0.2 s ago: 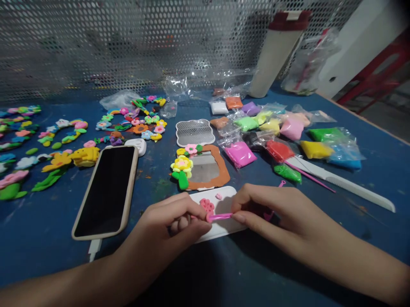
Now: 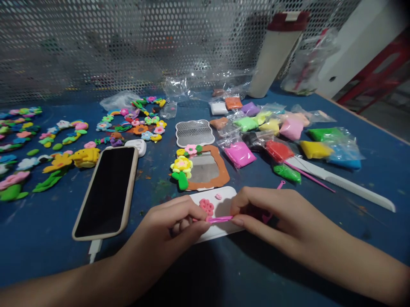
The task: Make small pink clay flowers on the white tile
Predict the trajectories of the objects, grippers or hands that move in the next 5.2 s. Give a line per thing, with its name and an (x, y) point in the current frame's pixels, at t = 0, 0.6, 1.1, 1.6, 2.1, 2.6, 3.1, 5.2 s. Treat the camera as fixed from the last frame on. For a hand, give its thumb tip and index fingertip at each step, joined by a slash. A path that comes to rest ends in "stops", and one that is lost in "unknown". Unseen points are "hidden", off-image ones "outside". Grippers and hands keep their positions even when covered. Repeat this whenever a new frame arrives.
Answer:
pink sculpting tool: (221, 219) (250, 206) (281, 205) (281, 205) (281, 205) (281, 205) (281, 205) (240, 207)
left hand: (207, 221)/(204, 235) (198, 199)/(196, 213) (197, 199)/(194, 214) (199, 205)/(201, 218) (199, 204)/(198, 224) (189, 193)/(199, 196) (195, 206)/(190, 211) unknown
right hand: (234, 216)/(235, 226) (239, 210)/(235, 210) (209, 209)/(203, 202) (213, 209)/(202, 196) (214, 209)/(207, 199) (208, 214)/(206, 211) (217, 211)/(210, 203) (244, 206)/(244, 218)

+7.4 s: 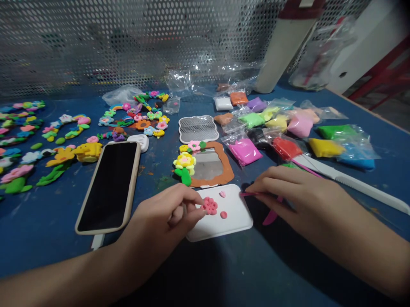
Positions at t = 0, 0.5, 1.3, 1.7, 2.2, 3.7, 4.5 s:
pink clay flower: (209, 206) (209, 207) (233, 212) (230, 214) (237, 212) (232, 214) (228, 217)
pink sculpting tool: (251, 194) hidden hidden (297, 199) stops
left hand: (201, 209)/(201, 211) (200, 214)/(205, 204) (195, 212)/(206, 210) (195, 211)/(205, 210) (203, 213)/(209, 212) (201, 198)/(205, 218) (198, 199)/(202, 223)
right hand: (261, 192)/(250, 200) (231, 206)/(217, 200) (233, 221)/(230, 208) (229, 223)/(228, 216) (230, 219)/(231, 202) (233, 219)/(225, 212) (226, 223)/(225, 219)

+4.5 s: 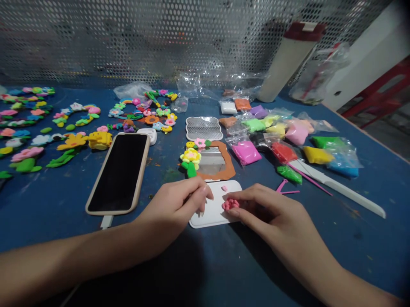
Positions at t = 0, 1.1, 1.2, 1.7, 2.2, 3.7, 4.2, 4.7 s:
pink clay flower: (231, 205) (235, 201) (232, 206) (229, 204) (239, 200) stops
bag of red clay: (284, 153) (284, 153) (284, 153) (284, 153) (284, 153) (241, 198) (235, 193) (240, 191)
left hand: (206, 186)/(208, 207) (218, 215)/(221, 201) (215, 210)/(221, 202) (215, 209)/(215, 196) (214, 200)/(211, 196) unknown
right hand: (229, 209)/(228, 206) (234, 203)/(230, 197) (233, 206)/(229, 202) (231, 206)/(227, 205) (243, 189)/(237, 188) (278, 231)/(259, 247) unknown

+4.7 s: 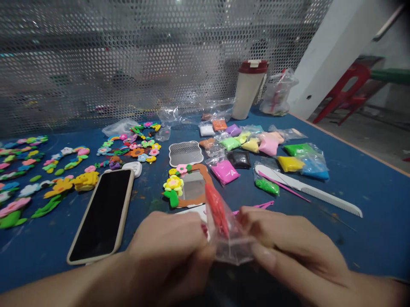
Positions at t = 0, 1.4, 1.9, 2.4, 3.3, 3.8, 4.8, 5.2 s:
bag of red clay: (218, 215) (229, 209) (235, 191) (235, 192) (225, 210) (233, 194) (229, 199) (227, 202)
left hand: (207, 250)/(197, 269) (208, 212)/(211, 220) (190, 171)/(198, 179) (198, 181)/(199, 176) (209, 214)/(212, 222) (201, 181)/(199, 192) (199, 179)/(197, 180) (205, 200)/(206, 204)
right hand: (228, 246)/(238, 269) (219, 206)/(225, 191) (226, 185)/(231, 177) (225, 187)/(230, 180) (215, 210)/(218, 196) (224, 189)/(229, 180) (220, 194)/(223, 184) (218, 197)/(221, 188)

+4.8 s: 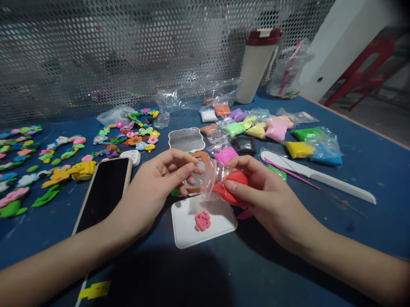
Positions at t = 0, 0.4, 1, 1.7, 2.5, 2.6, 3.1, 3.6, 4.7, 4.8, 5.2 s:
bag of red clay: (233, 187) (230, 190) (229, 191) (233, 183) (230, 193) (234, 180) (243, 170) (242, 174) (227, 198) (228, 200) (233, 206)
pinch of red clay: (196, 165) hidden hidden (196, 169) (191, 163) (187, 161) (197, 175) hidden hidden hidden hidden
left hand: (200, 165)/(197, 166) (207, 188)/(208, 193) (207, 193)/(211, 201) (200, 166)/(196, 173) (195, 163)/(192, 169) (192, 156)/(187, 162) (198, 175)/(205, 175) (203, 173)/(197, 182) (215, 185)/(214, 201) (215, 186)/(215, 204) (220, 192)/(215, 210)
right hand: (225, 181)/(228, 170) (221, 184)/(225, 175) (221, 186)/(224, 177) (227, 178)/(226, 166) (222, 192)/(221, 170) (228, 177)/(229, 158) (237, 167)/(231, 141) (234, 159)/(231, 165) (222, 182)/(223, 195) (223, 185)/(224, 199) (223, 188)/(228, 205)

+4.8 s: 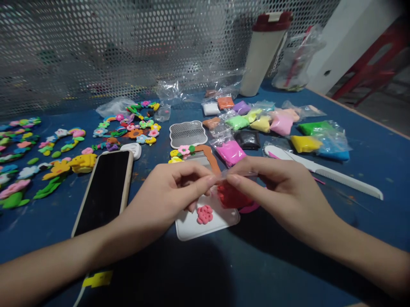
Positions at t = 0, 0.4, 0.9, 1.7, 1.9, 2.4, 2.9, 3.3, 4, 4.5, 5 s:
bag of red clay: (233, 193) (238, 199) (258, 186) (260, 180) stops
bag of light pink clay: (281, 124) (281, 124) (281, 124) (281, 124) (281, 124) (281, 124) (281, 124) (281, 124) (281, 124) (281, 124) (289, 111)
small light pink clay piece: (211, 193) (211, 193) (211, 193) (217, 184) (216, 185) (215, 178) (214, 170) (219, 190) (207, 175) (199, 164) (208, 179)
left hand: (220, 179)/(219, 197) (224, 185)/(219, 203) (203, 160)/(208, 170) (214, 178)/(210, 183) (216, 182)/(213, 191) (209, 188)/(207, 203) (209, 167)/(212, 185) (222, 199)/(219, 208) (223, 197)/(226, 198) (208, 167)/(206, 176) (215, 176)/(218, 176)
right hand: (228, 177)/(229, 191) (228, 180)/(232, 198) (236, 161)/(243, 168) (221, 185)/(221, 180) (217, 187)/(220, 185) (230, 198)/(215, 196) (232, 175)/(224, 168) (218, 190)/(218, 186) (219, 185)/(219, 185) (215, 193)/(210, 166) (276, 112)/(281, 110)

